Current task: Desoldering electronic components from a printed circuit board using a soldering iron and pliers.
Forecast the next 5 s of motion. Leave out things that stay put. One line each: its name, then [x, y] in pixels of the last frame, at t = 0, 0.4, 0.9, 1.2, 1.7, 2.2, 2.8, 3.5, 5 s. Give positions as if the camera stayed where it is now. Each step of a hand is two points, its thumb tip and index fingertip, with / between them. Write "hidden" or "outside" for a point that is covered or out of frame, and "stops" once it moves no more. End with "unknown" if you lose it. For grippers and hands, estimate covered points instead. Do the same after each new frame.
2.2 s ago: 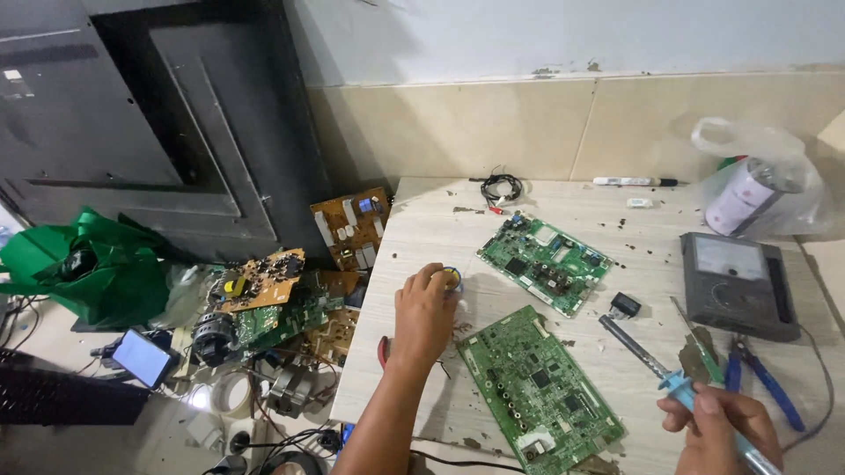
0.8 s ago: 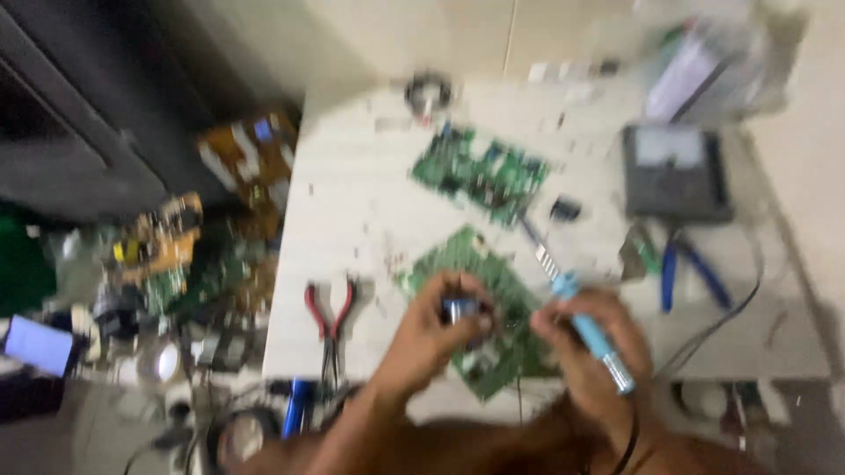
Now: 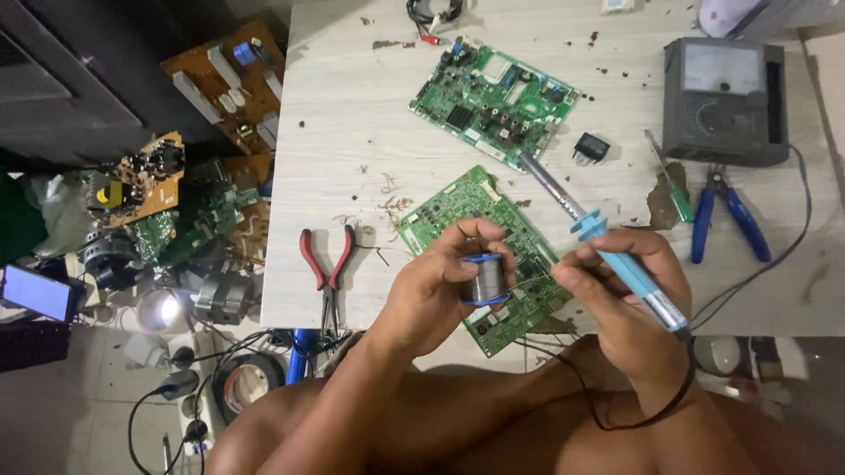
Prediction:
light blue soldering iron: [593, 231] [562, 250] [558, 254] [570, 251] [558, 288] [593, 268] [610, 254] [654, 219] [575, 235]
blue spool of solder wire: [485, 280] [487, 285] [491, 284] [489, 285] [492, 279] [490, 280] [483, 292] [424, 255] [412, 261]
large light green circuit board: [486, 260] [486, 260] [486, 260] [486, 260] [486, 260] [486, 260] [486, 260] [486, 260] [467, 270]
left hand: [472, 274]/[495, 237] [477, 279]/[499, 240] [484, 285]/[503, 240] [484, 284]/[501, 240] [495, 273]/[492, 229] [504, 280]/[493, 230] [526, 319]/[515, 244] [457, 272]/[452, 219] [433, 278]/[430, 243]
right hand: [563, 277]/[591, 248] [538, 295]/[559, 269] [537, 299]/[554, 274] [536, 300]/[562, 275] [534, 321]/[548, 314] [581, 297]/[580, 292] [575, 291]/[599, 282] [611, 259]/[642, 242] [596, 248]/[588, 245]

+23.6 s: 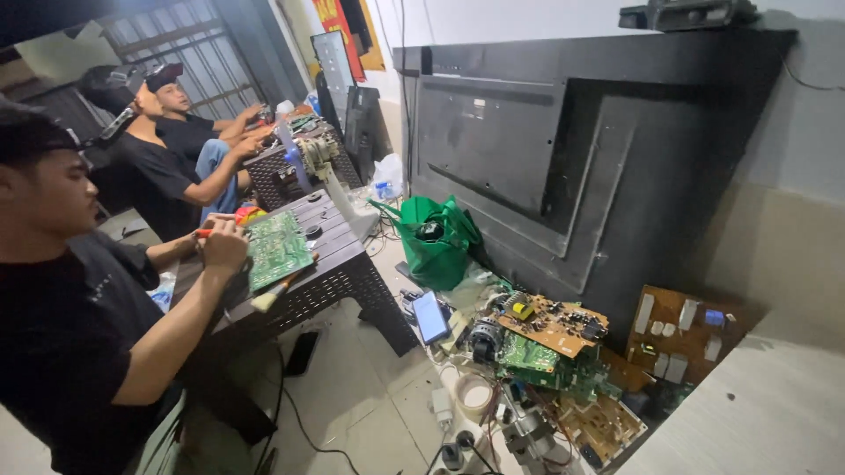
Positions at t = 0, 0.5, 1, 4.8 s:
left hand: [205, 219]/[221, 216] [226, 231]/[236, 224] outside outside

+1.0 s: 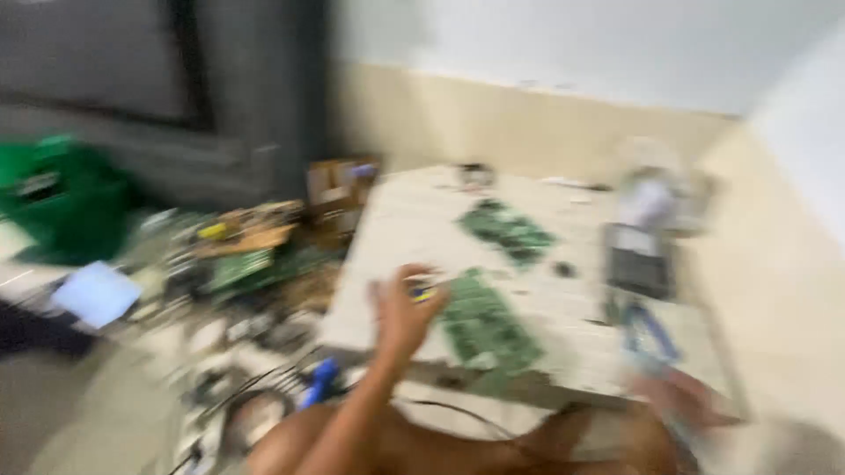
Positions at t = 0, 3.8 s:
blue spool of solder wire: [422, 290] [494, 307]
left hand: [448, 291]/[433, 272] [505, 315]/[501, 292]

